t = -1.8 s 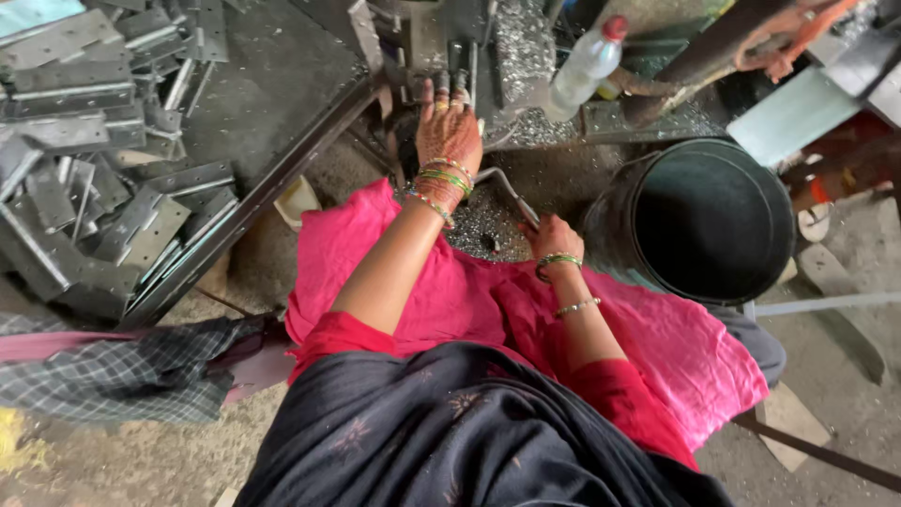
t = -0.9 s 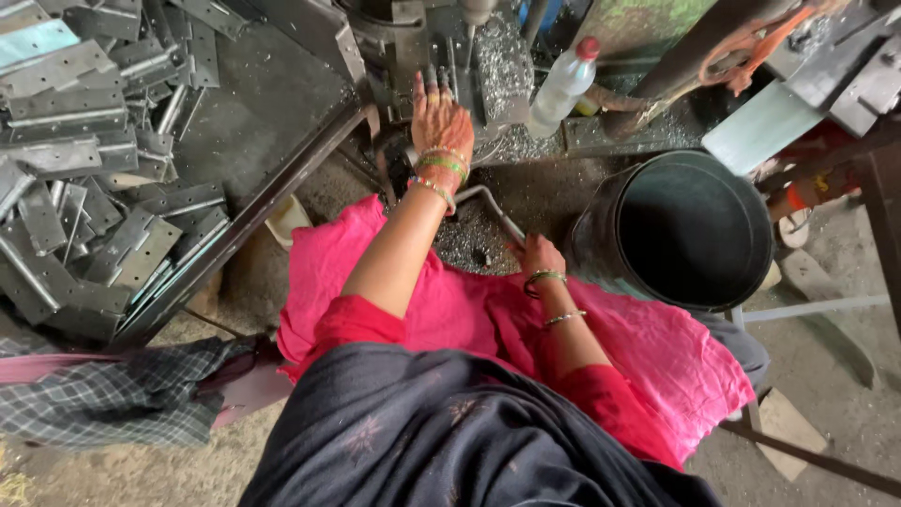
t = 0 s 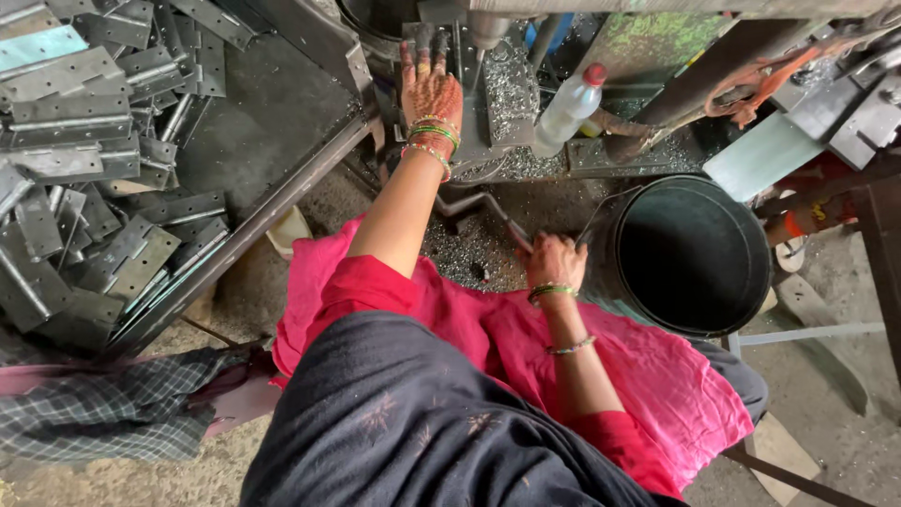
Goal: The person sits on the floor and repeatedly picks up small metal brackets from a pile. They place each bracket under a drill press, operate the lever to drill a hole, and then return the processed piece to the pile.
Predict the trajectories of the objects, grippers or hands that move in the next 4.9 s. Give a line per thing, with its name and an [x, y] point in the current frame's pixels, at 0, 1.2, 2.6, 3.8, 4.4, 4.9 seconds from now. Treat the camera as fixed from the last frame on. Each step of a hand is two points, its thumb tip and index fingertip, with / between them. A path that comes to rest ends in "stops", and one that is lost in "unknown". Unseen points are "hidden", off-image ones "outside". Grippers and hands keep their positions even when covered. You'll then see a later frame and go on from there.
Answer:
steel hinge with holes: hidden hidden [199, 180] [274, 140] [458, 125] [453, 111]
left hand: [450, 102]/[443, 84] [413, 111]/[413, 90] [232, 198]/[225, 173] [305, 163]/[289, 145] [473, 165]/[469, 149] [474, 158]/[457, 128]

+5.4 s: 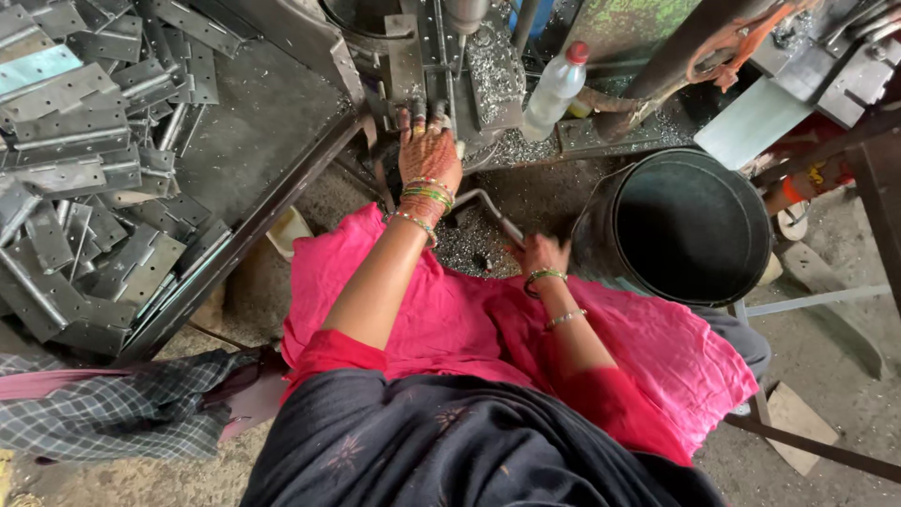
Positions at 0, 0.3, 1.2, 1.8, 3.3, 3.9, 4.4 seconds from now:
steel hinge with holes: [436, 93] [431, 80] [428, 71] [420, 50] [413, 39] [417, 102] [438, 111]
left hand: [460, 143]/[442, 116] [457, 135]/[435, 114] [446, 114]/[437, 102] [434, 93]/[426, 89] [454, 100]/[452, 81] [440, 152]/[432, 138] [454, 154]/[444, 136]

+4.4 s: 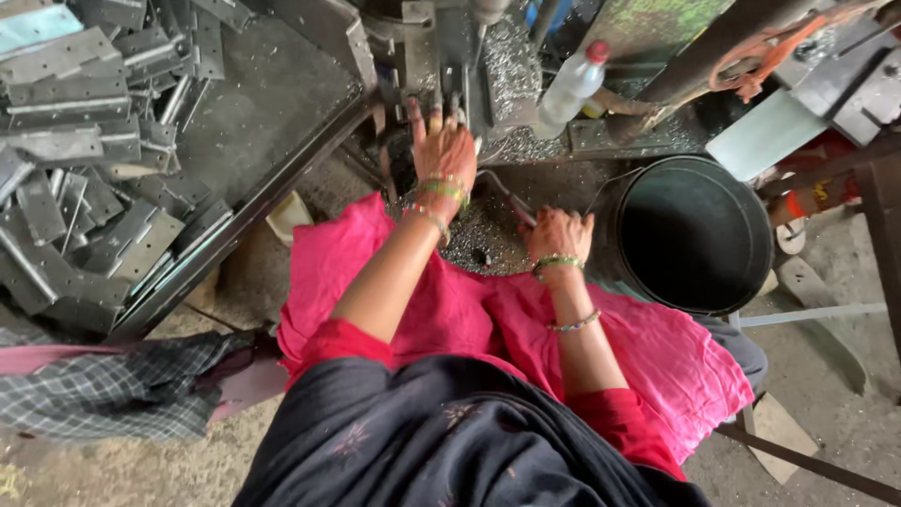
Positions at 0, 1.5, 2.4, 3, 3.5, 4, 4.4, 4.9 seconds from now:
steel hinge with holes: [452, 90] [436, 22] hidden hidden hidden hidden hidden hidden
steel hinge with holes: hidden hidden hidden hidden [125, 202] [150, 194] [441, 88] [445, 94]
left hand: [467, 135]/[457, 117] [446, 66]/[438, 69] [450, 58]/[443, 59] [164, 223]/[132, 212] [164, 217]/[152, 213] [138, 213]/[139, 215] [426, 96]/[418, 70] [469, 121]/[460, 122]
right hand: [521, 231]/[540, 224] [516, 233]/[539, 232] [510, 237]/[531, 241] [518, 229]/[538, 220] [517, 228]/[537, 225] [518, 229]/[536, 224] [518, 235]/[536, 232] [521, 222]/[539, 215]

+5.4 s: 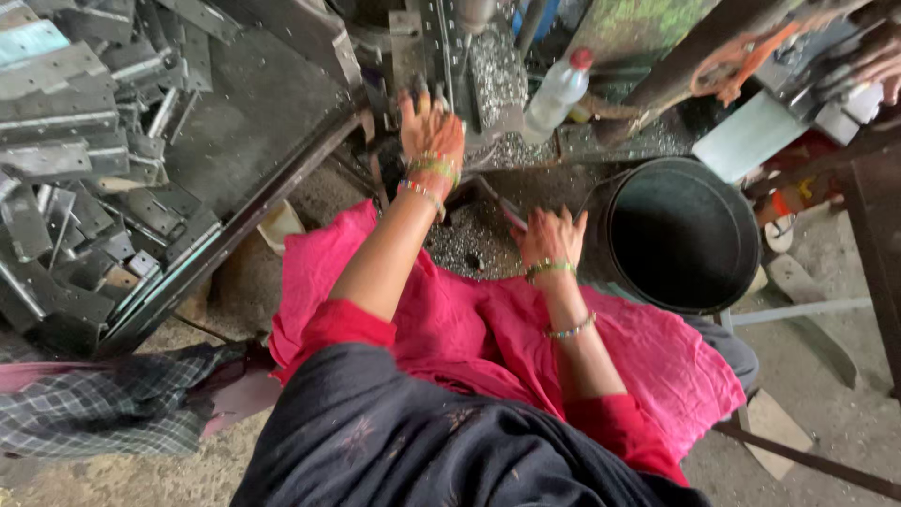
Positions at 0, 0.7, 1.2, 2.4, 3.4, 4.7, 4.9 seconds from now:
bent metal lever handle: [489, 190] [485, 200] [487, 201] [483, 195] [487, 204] [487, 190] [482, 210]
steel hinge with holes: [436, 87] [433, 69] [432, 49] [430, 42] [438, 89] [438, 62] [436, 57]
left hand: [450, 126]/[443, 116] [443, 114]/[437, 108] [446, 88]/[438, 79] [457, 96]/[461, 73] [457, 136]/[444, 128] [447, 110]/[440, 105] [450, 103]/[442, 94]
right hand: [512, 235]/[533, 228] [504, 247]/[523, 248] [498, 245]/[518, 246] [506, 241]/[528, 236] [504, 246]/[527, 248] [506, 237]/[532, 231] [500, 249]/[518, 255]

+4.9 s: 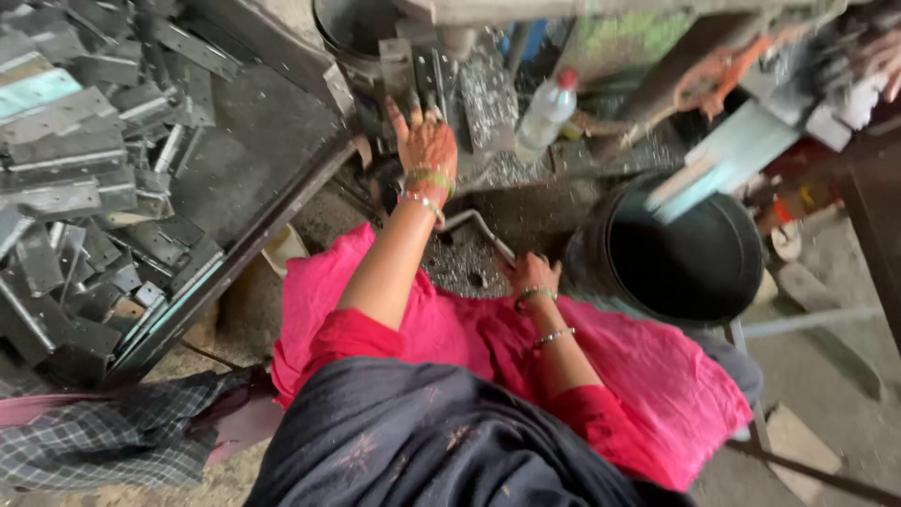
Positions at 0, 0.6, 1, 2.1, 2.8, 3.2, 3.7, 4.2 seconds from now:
bent metal lever handle: [481, 225] [483, 222] [484, 217] [491, 215] [493, 217] [496, 215] [508, 213] [510, 215]
steel hinge with holes: [429, 83] [411, 56] hidden hidden hidden hidden hidden hidden
steel hinge with holes: hidden hidden hidden hidden hidden hidden [159, 219] [189, 241]
left hand: [445, 125]/[437, 117] [431, 96]/[424, 87] [307, 199]/[305, 179] [227, 290]/[203, 268] [239, 290]/[211, 271] [228, 286]/[205, 281] [169, 259]/[152, 243] [156, 234]/[145, 248]
right hand: [500, 262]/[519, 267] [502, 263]/[521, 261] [509, 260]/[530, 251] [516, 261]/[535, 253] [522, 260]/[541, 254] [513, 256]/[540, 248] [523, 251]/[545, 255] [524, 255]/[544, 258]

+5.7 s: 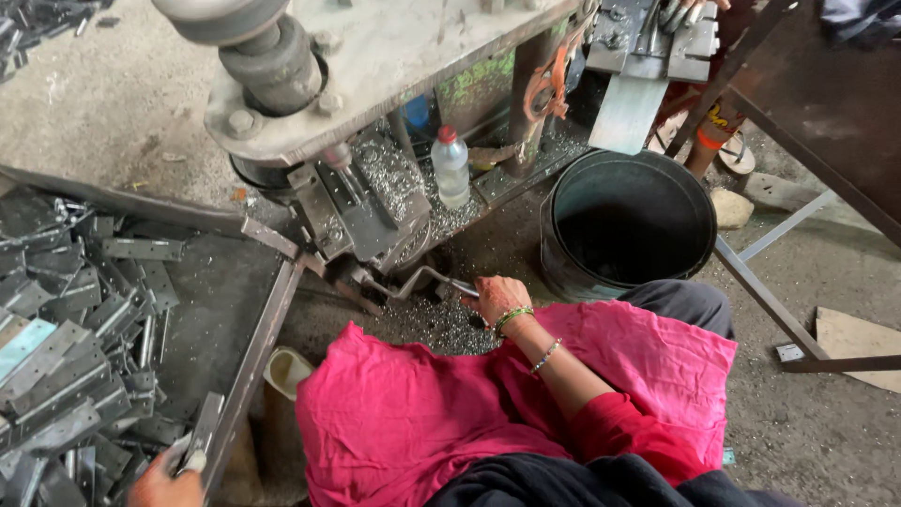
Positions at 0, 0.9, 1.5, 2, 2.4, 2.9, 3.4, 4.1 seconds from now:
bent metal lever handle: [434, 273] [436, 270] [422, 280] [414, 268] [429, 276] [424, 272] [419, 270] [434, 286]
steel hinge with holes: [201, 434] [193, 409] [298, 262] [336, 224] [330, 216] [330, 203] [331, 207] [313, 183]
left hand: [183, 436]/[157, 441] [194, 436]/[181, 444] [312, 283]/[308, 290] [382, 256]/[352, 237] [371, 241]/[346, 226] [365, 233]/[345, 224] [356, 227]/[348, 222] [334, 201]/[327, 197]
right hand: [463, 303]/[483, 297] [465, 298]/[486, 293] [449, 309]/[469, 296] [445, 295]/[465, 281] [456, 304]/[474, 288] [455, 297]/[470, 282] [457, 287]/[468, 278] [461, 302]/[474, 293]

